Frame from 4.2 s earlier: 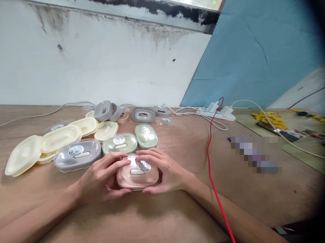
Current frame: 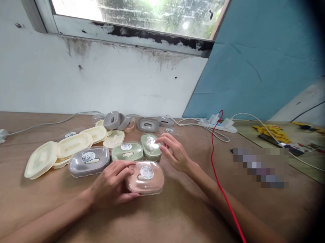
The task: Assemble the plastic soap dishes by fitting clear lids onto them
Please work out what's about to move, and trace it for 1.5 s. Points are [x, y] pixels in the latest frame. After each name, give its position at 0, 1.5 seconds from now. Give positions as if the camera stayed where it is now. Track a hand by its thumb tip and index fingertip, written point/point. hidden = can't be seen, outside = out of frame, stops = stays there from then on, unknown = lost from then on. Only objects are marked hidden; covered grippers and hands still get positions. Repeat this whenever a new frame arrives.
pink soap dish: [145, 178] [168, 144]
clear lid with round sticker: [145, 175] [168, 142]
left hand: [139, 190]/[135, 174] [128, 173]/[136, 166]
right hand: [159, 150]/[154, 146] [166, 151]/[171, 137]

